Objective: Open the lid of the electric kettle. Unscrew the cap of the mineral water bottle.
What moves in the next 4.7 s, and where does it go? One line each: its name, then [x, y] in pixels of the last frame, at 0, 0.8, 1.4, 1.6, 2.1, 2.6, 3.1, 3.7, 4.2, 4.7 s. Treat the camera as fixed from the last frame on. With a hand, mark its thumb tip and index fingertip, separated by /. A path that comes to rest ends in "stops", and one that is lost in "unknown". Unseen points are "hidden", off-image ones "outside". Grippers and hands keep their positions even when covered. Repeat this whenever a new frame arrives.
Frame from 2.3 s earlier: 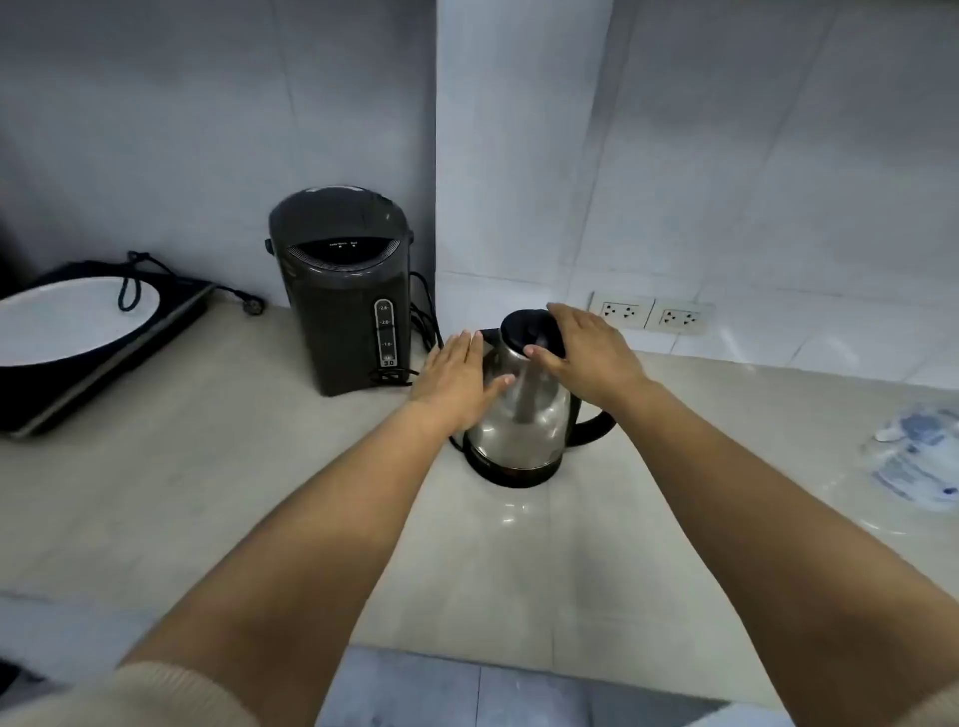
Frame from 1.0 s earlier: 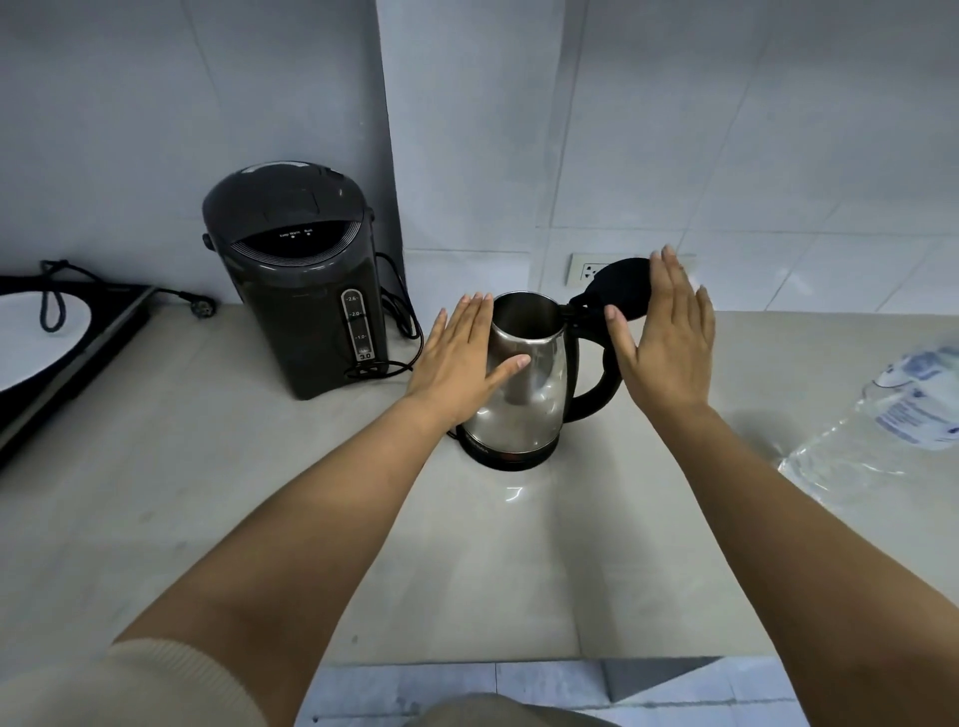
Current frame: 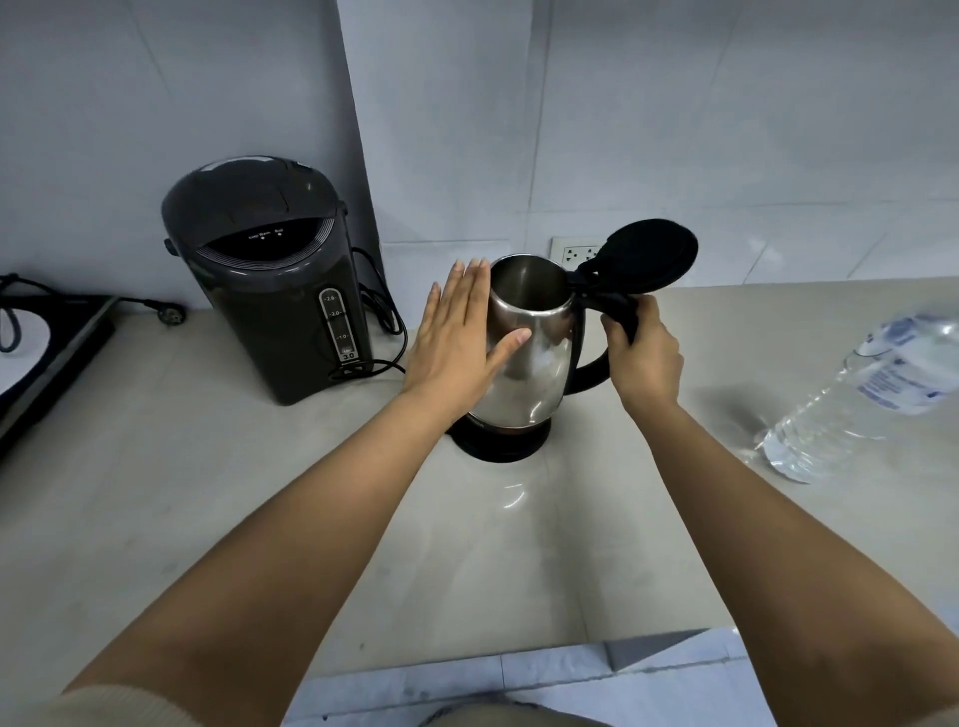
stainless steel electric kettle: [524, 354] [649, 409] [644, 392] [661, 404] stops
clear plastic water bottle: [866, 393] [866, 393] [866, 393] [866, 393] [866, 393] [888, 385] [814, 418] [609, 445] [622, 432] [618, 424]
white bottle cap: hidden outside outside outside outside outside [925, 321] [660, 346] [681, 328] [670, 316]
left hand: [521, 325]/[478, 260] [641, 385]/[602, 324] [634, 367]/[594, 311] [649, 373]/[615, 316] [808, 432]/[789, 367] [904, 413]/[856, 341] [862, 452]/[793, 363] [677, 450]/[590, 357] [699, 426]/[613, 343] [701, 424]/[615, 340]
right hand: [615, 316]/[625, 307] [737, 371]/[743, 364] [719, 384]/[751, 339] [737, 391]/[768, 346] [945, 347]/outside outside [900, 329]/[913, 329] [632, 361]/[654, 351] [659, 310]/[696, 326] [652, 303]/[688, 317]

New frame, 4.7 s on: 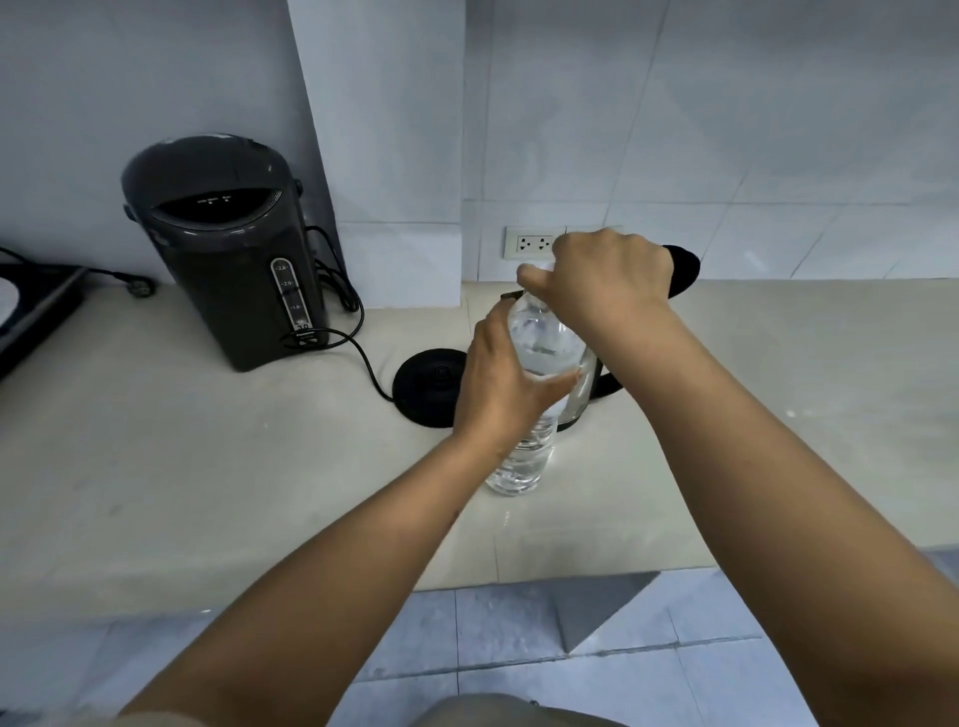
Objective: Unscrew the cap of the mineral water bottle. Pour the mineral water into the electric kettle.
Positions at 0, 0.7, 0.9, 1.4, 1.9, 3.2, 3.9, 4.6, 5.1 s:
clear plastic water bottle: [532, 384] [531, 385] [536, 386] [536, 382] [533, 386] [530, 389] [486, 414] [475, 360] [457, 357]
white bottle cap: [545, 268] [549, 275] [558, 277] [578, 265] [615, 374] [601, 462] stops
left hand: [584, 372]/[516, 298] [573, 376]/[517, 300] [572, 381]/[524, 299] [563, 407]/[517, 340] [568, 407]/[506, 349] [570, 425]/[501, 362] [533, 453]/[450, 379] [496, 390]/[452, 305] [472, 382]/[465, 294]
right hand: [538, 261]/[572, 276] [525, 265]/[570, 272] [524, 275]/[575, 272] [573, 267]/[575, 259] [610, 377]/[613, 359] [579, 345]/[601, 297] [467, 321]/[482, 304] [608, 237]/[610, 223] [620, 296]/[646, 259]

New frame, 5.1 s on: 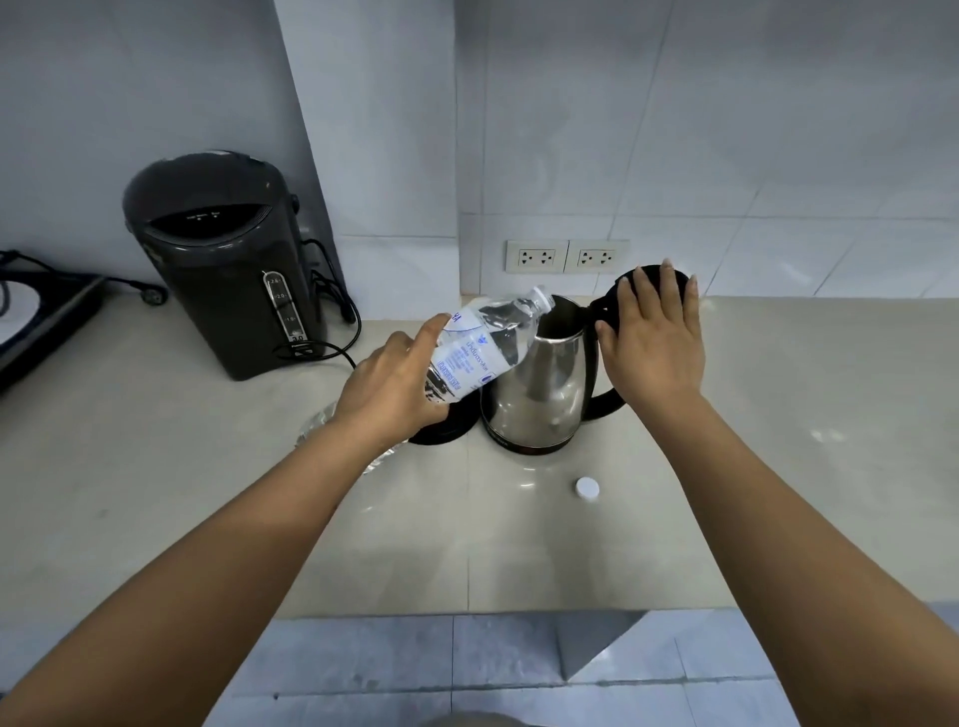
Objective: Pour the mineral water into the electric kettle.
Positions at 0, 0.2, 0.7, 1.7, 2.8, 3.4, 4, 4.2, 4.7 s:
clear plastic water bottle: [435, 375] [428, 368] [424, 368] [411, 357] [408, 347] [416, 356] [418, 349] [417, 348] [408, 342]
left hand: [446, 402]/[441, 312] [436, 395]/[441, 302] [434, 393]/[441, 297] [425, 380]/[438, 285] [415, 372]/[438, 280] [429, 381]/[437, 285] [434, 376]/[444, 280] [429, 372]/[444, 277] [419, 365]/[443, 273]

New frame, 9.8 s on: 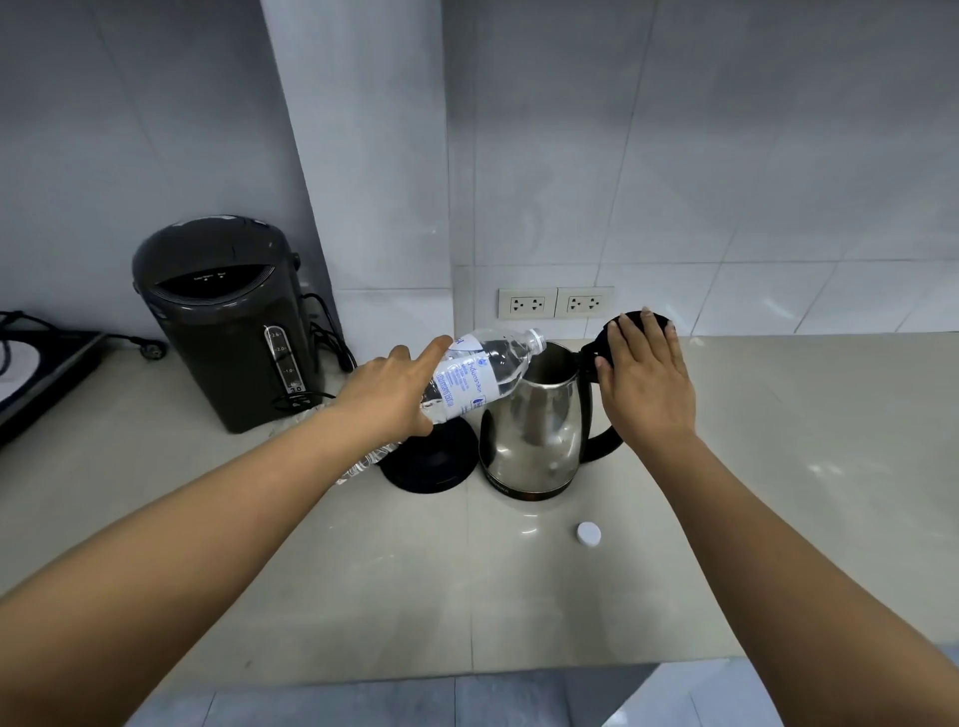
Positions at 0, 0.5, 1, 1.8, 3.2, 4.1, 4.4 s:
clear plastic water bottle: [421, 396] [411, 388] [413, 386] [406, 384] [406, 378] stops
left hand: [429, 417]/[445, 328] [420, 407]/[446, 322] [420, 404]/[447, 318] [415, 405]/[442, 317] [413, 399]/[443, 312] stops

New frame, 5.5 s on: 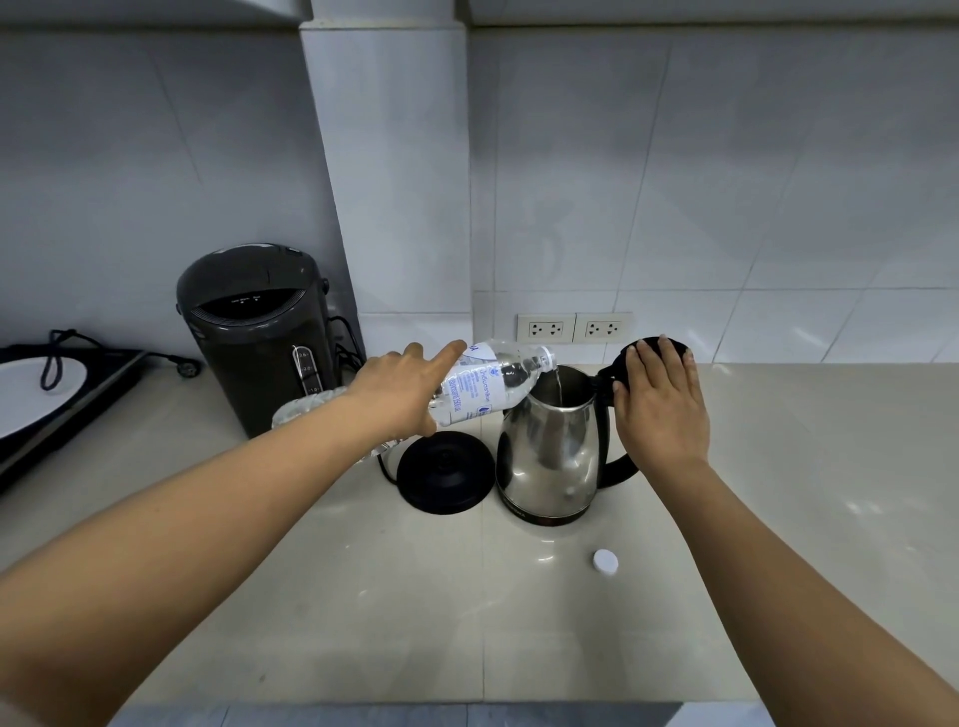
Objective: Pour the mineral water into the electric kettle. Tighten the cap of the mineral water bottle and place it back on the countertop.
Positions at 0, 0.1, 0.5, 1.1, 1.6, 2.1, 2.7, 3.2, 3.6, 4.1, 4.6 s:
clear plastic water bottle: [421, 396] [421, 396] [421, 397] [419, 399] [416, 400] [443, 419] [516, 454] [524, 479] [511, 492] [492, 512] [489, 516]
white bottle cap: [605, 561] [605, 561] [605, 561] [605, 561] [605, 561] [605, 561] [605, 561] [605, 561] [602, 553] [545, 414] [489, 412]
left hand: [428, 418]/[458, 333] [427, 417]/[459, 333] [425, 418]/[458, 334] [425, 420]/[457, 334] [422, 421]/[456, 336] [449, 445]/[458, 353] [548, 488]/[484, 400] [562, 530]/[482, 438] [547, 526]/[472, 453] [541, 504]/[462, 412] [543, 480]/[484, 407]
right hand: [623, 380]/[641, 354] [623, 381]/[640, 355] [624, 382]/[640, 355] [623, 381]/[639, 354] [624, 382]/[640, 354] [627, 389]/[640, 351] [628, 441]/[638, 395] [603, 562]/[609, 528] [600, 565]/[622, 563] [546, 415]/[551, 398] [502, 410]/[485, 374]

